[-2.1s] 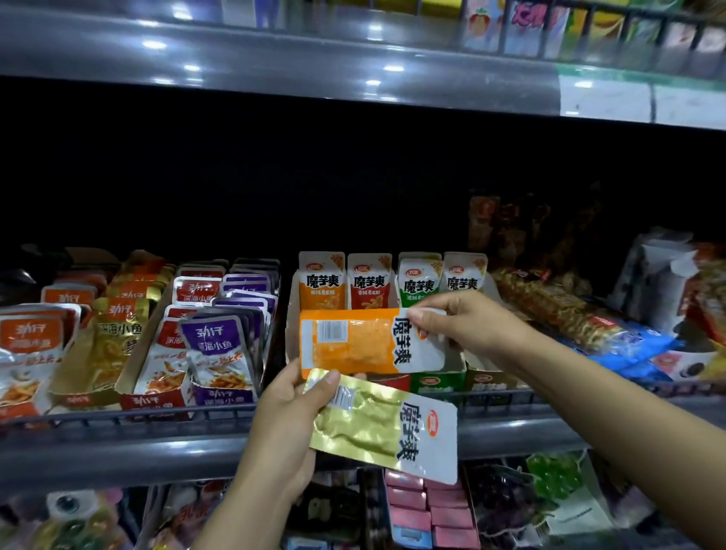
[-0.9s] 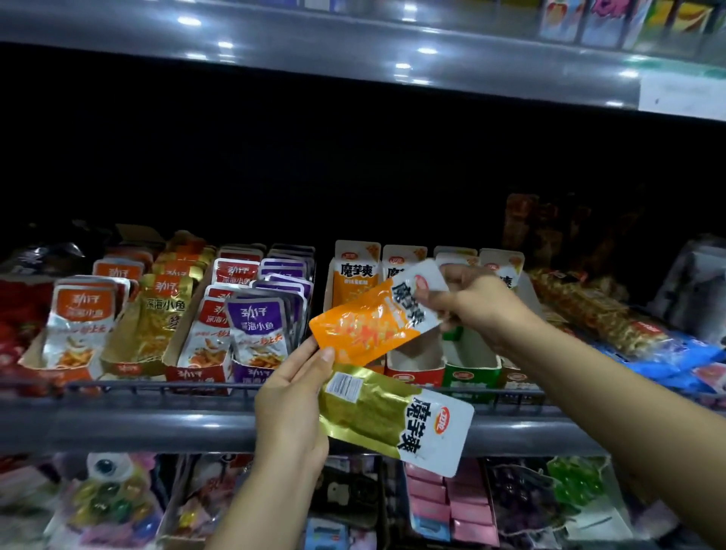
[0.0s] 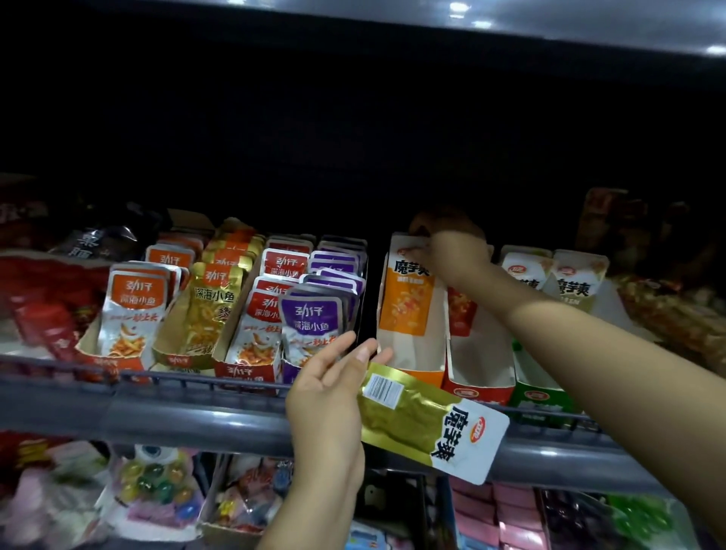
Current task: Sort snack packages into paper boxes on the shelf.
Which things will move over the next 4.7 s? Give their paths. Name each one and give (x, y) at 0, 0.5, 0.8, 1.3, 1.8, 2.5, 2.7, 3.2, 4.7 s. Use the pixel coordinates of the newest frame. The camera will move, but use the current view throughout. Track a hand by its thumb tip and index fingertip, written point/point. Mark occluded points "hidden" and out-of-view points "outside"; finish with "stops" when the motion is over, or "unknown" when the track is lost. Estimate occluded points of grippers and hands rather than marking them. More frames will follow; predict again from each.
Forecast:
gold snack packet: (431, 423) (429, 405) (467, 396) (562, 396) (620, 376) (569, 309) (568, 307) (573, 311) (573, 311)
left hand: (371, 346)/(359, 329) (366, 344)/(358, 328) (393, 343)/(402, 335) (584, 429)/(566, 372) (658, 323)/(646, 305) (585, 286)/(578, 264) (581, 278)/(576, 250) (607, 322)/(602, 290) outside
right hand: (406, 244)/(412, 223) (453, 321)/(457, 343) (524, 372)/(517, 388) (672, 373)/(627, 321) (677, 374)/outside (625, 424)/(602, 383) (625, 423)/(602, 383) (636, 434)/(618, 383) outside

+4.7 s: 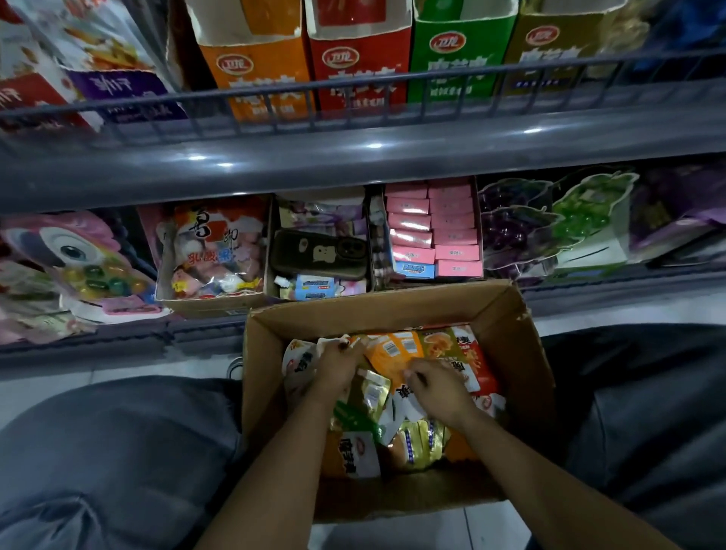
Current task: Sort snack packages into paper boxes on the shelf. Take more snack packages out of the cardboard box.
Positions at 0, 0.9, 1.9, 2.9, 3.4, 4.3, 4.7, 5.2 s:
pair of orange snack packets: (396, 361) (409, 350) (426, 242) (371, 251) (358, 257) (379, 227) (353, 68) outside
gold snack packet: (375, 395) (392, 383) (375, 319) (372, 329) (355, 352) (321, 293) (283, 170) (202, 78)
left hand: (367, 336)/(358, 346) (393, 323)/(387, 318) (368, 286)/(373, 274) (346, 237)/(390, 262) (366, 292)/(366, 265) (353, 260)/(357, 229) (319, 98)/(316, 76) outside
right hand: (404, 370)/(405, 381) (410, 351)/(411, 347) (459, 261)/(439, 272) (403, 262)/(355, 258) (379, 284)/(422, 206) (406, 198)/(412, 162) (391, 13)/outside outside

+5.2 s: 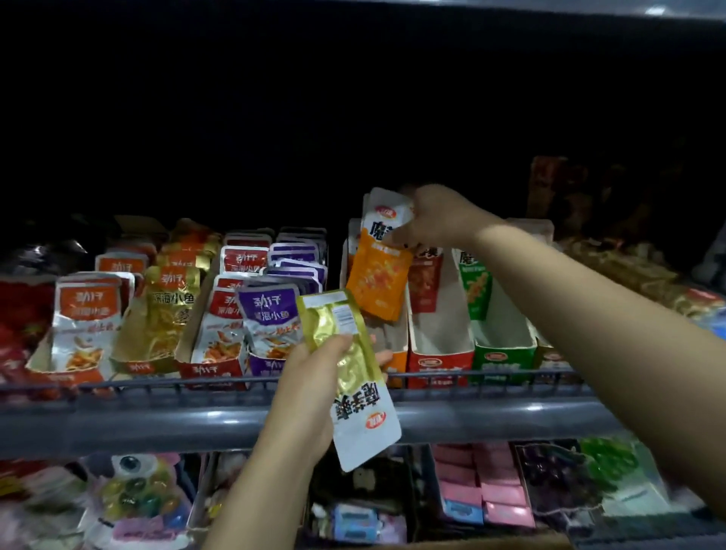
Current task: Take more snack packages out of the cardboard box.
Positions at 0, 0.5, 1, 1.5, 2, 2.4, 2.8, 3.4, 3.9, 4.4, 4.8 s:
pair of orange snack packets: (382, 256) (373, 272) stops
gold snack packet: (349, 378) (358, 383) (369, 380) (438, 382) (571, 396) (583, 325) (540, 301) (522, 277) (509, 280) (511, 278) (529, 291)
left hand: (353, 333)/(367, 325) (358, 335)/(370, 327) (367, 332)/(379, 331) (423, 306)/(452, 324) (628, 399)/(613, 414) (658, 396)/(640, 330) (550, 272)/(520, 247) (535, 254)/(535, 246) (532, 238)/(528, 228) (532, 233)/(524, 209) (570, 336)/(555, 297)
right hand: (383, 235)/(387, 200) (369, 238)/(362, 219) (363, 246)/(362, 240) (478, 294)/(479, 314) outside/(668, 397) (685, 396)/(673, 323) (623, 367)/(637, 303) (603, 375)/(578, 349) (596, 374)/(576, 348) (590, 380)/(575, 345) (587, 419)/(567, 378)

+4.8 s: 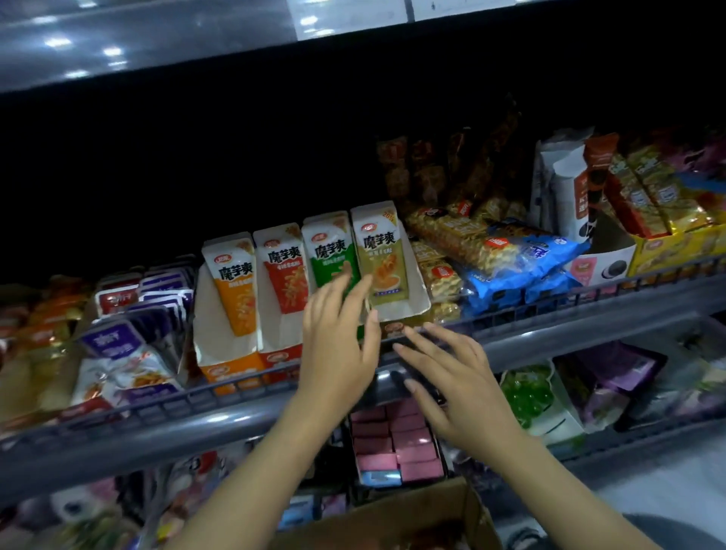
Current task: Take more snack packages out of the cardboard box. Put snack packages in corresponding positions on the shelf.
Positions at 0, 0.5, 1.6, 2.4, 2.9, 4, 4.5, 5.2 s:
orange snack packet: hidden outside outside outside outside (361, 520) (385, 490) (378, 503)
green snack packet: hidden hidden hidden hidden hidden (273, 546) (256, 536) (288, 526)
left hand: (371, 310)/(368, 275) outside/(346, 538) outside outside outside outside/(335, 547) outside/(310, 535) (305, 534)/(300, 500)
right hand: (407, 377)/(397, 344) outside/(366, 539) outside outside outside (358, 520)/(357, 496) (379, 489)/(371, 476) (368, 502)/(374, 490)

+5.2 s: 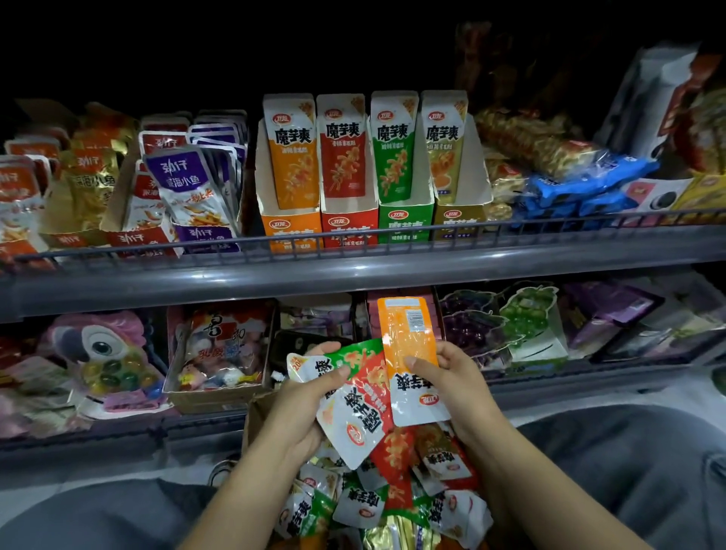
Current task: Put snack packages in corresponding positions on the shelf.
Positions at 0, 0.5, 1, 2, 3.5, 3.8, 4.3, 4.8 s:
orange snack packet: (413, 361) (418, 373) (407, 373) (364, 351) (296, 157) (291, 147) stops
red snack packet: (361, 411) (366, 397) (342, 366) (338, 380) (285, 219) (286, 222) (348, 158) (350, 92)
green snack packet: (335, 365) (336, 368) (345, 403) (366, 403) (309, 280) (310, 283) (311, 245) (312, 229)
red snack packet: (396, 451) (356, 463) (356, 463) (356, 463) hidden hidden hidden hidden
left hand: (349, 373)/(346, 347) (329, 357)/(336, 347) (342, 375)/(336, 363) (339, 359)/(344, 355) (257, 206)/(260, 200) (260, 209)/(262, 200) (264, 194)/(275, 181) (269, 198)/(274, 173)
right hand: (405, 358)/(409, 352) (411, 369)/(418, 372) (400, 371)/(404, 352) (372, 368)/(379, 325) (285, 119)/(284, 91) (264, 113)/(267, 101) (311, 143)/(312, 115) (332, 58)/(345, 48)

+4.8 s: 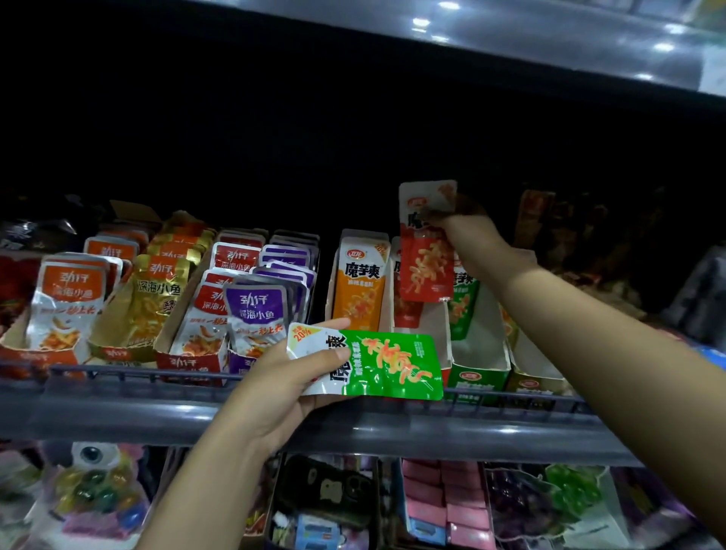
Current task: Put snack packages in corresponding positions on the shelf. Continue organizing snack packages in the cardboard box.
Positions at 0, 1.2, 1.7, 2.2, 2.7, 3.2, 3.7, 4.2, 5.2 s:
red snack packet: (428, 240) (419, 291) stops
green snack packet: (365, 363) (380, 341) (451, 283) (440, 299) stops
left hand: (348, 353)/(355, 323) (368, 333)/(372, 322) (485, 257)/(468, 239) (474, 271)/(476, 254) (481, 276)/(491, 229) outside/(474, 525) outside outside outside
right hand: (418, 213)/(428, 203) (486, 344)/(471, 338) (502, 400)/(488, 369) (501, 408)/(486, 368) (501, 408)/(488, 363) outside outside outside outside

